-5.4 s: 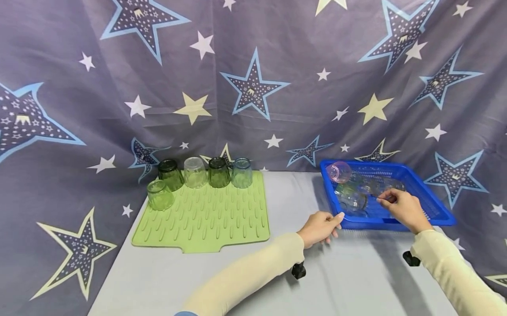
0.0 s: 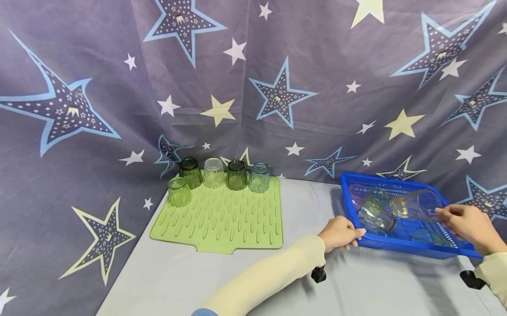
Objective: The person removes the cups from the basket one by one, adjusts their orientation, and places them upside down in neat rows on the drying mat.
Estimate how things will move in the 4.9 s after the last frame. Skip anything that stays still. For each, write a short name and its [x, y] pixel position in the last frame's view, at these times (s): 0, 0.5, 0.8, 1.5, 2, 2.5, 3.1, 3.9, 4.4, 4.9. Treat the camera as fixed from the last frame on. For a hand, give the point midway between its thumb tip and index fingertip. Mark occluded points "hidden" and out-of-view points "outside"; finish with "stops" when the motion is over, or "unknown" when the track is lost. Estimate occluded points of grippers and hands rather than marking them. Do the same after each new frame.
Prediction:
yellow tinted glass: [415, 205] [401, 209] [389, 212] [368, 216] [361, 214] [325, 211] [264, 204] [218, 195] [205, 192] [205, 192]
left hand: [354, 234] [350, 235] [346, 226] [345, 216] [336, 209] [305, 202] [252, 195] [207, 187] [195, 184] [197, 186]
right hand: [428, 214] [409, 218] [398, 222] [375, 224] [362, 226] [354, 233] stops

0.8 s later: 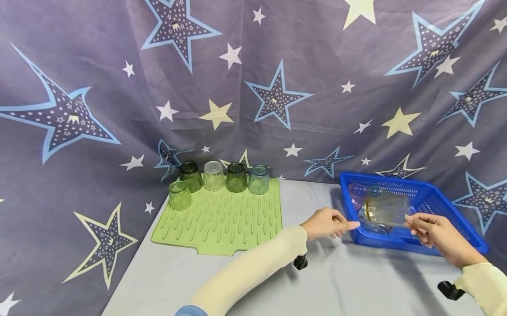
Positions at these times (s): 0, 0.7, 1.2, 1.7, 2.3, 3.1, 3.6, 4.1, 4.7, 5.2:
yellow tinted glass: [387, 210] [366, 214] [359, 213] [323, 210] [263, 204] [217, 197] [204, 194] stops
left hand: [345, 225] [343, 215] [335, 208] [304, 202] [251, 196] [206, 189] [195, 187] [197, 189] [200, 191] [205, 182]
right hand: [396, 220] [373, 223] [361, 225] [353, 232] stops

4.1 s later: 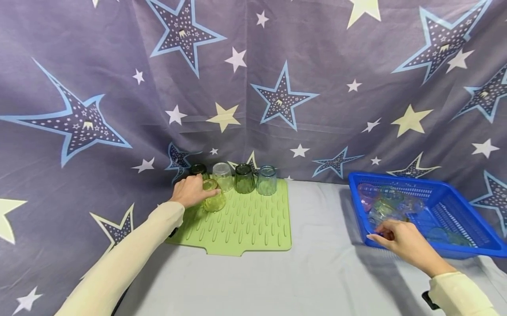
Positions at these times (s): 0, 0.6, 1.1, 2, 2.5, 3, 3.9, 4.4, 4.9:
left hand: [205, 190] [208, 192] [212, 183] [266, 205] [300, 219] [336, 232] [364, 234] stops
right hand: [363, 236] [363, 236] [363, 235] [374, 225] [387, 223] [396, 224] [414, 223] [388, 211] [375, 218]

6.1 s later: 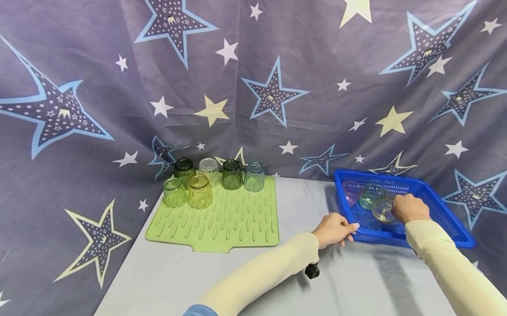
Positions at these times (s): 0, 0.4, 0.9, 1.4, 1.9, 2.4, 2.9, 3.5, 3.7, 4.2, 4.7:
yellow tinted glass: [385, 210] [392, 211] [389, 207] [382, 205] [371, 205] [358, 205] [351, 208] [320, 203] [307, 201] [270, 200] [240, 196]
left hand: [349, 229] [349, 229] [348, 229] [347, 228] [333, 213] [333, 204] [328, 201] [302, 192] [290, 191] [259, 193] [231, 186]
right hand: [391, 208] [399, 211] [402, 210] [394, 212] [382, 214] [366, 216] [355, 217] [348, 229] stops

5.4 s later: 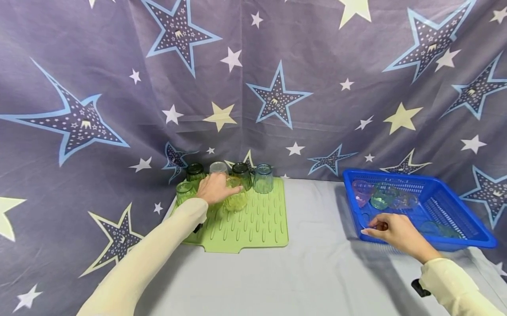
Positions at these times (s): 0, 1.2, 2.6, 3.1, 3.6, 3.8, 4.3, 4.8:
left hand: [228, 189] [232, 187] [326, 222] [355, 228] stops
right hand: [357, 230] [356, 226] [370, 216] [385, 210] [389, 204] [387, 201] [380, 203] [385, 205]

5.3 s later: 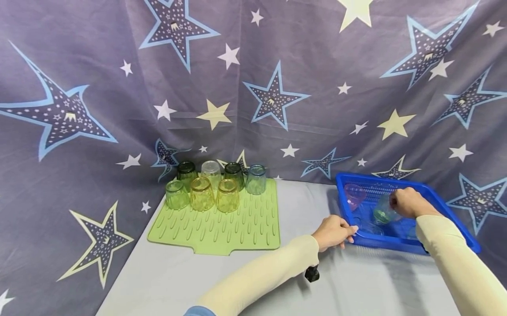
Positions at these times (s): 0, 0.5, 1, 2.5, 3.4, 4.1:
pale green tinted glass: [386, 210] [391, 207] [385, 206] [347, 206] [307, 196] [271, 197]
left hand: [349, 231] [347, 230] [347, 229] [332, 206] [294, 195] [263, 191]
right hand: [386, 206] [391, 205] [386, 206] [354, 213] [348, 232] [350, 235]

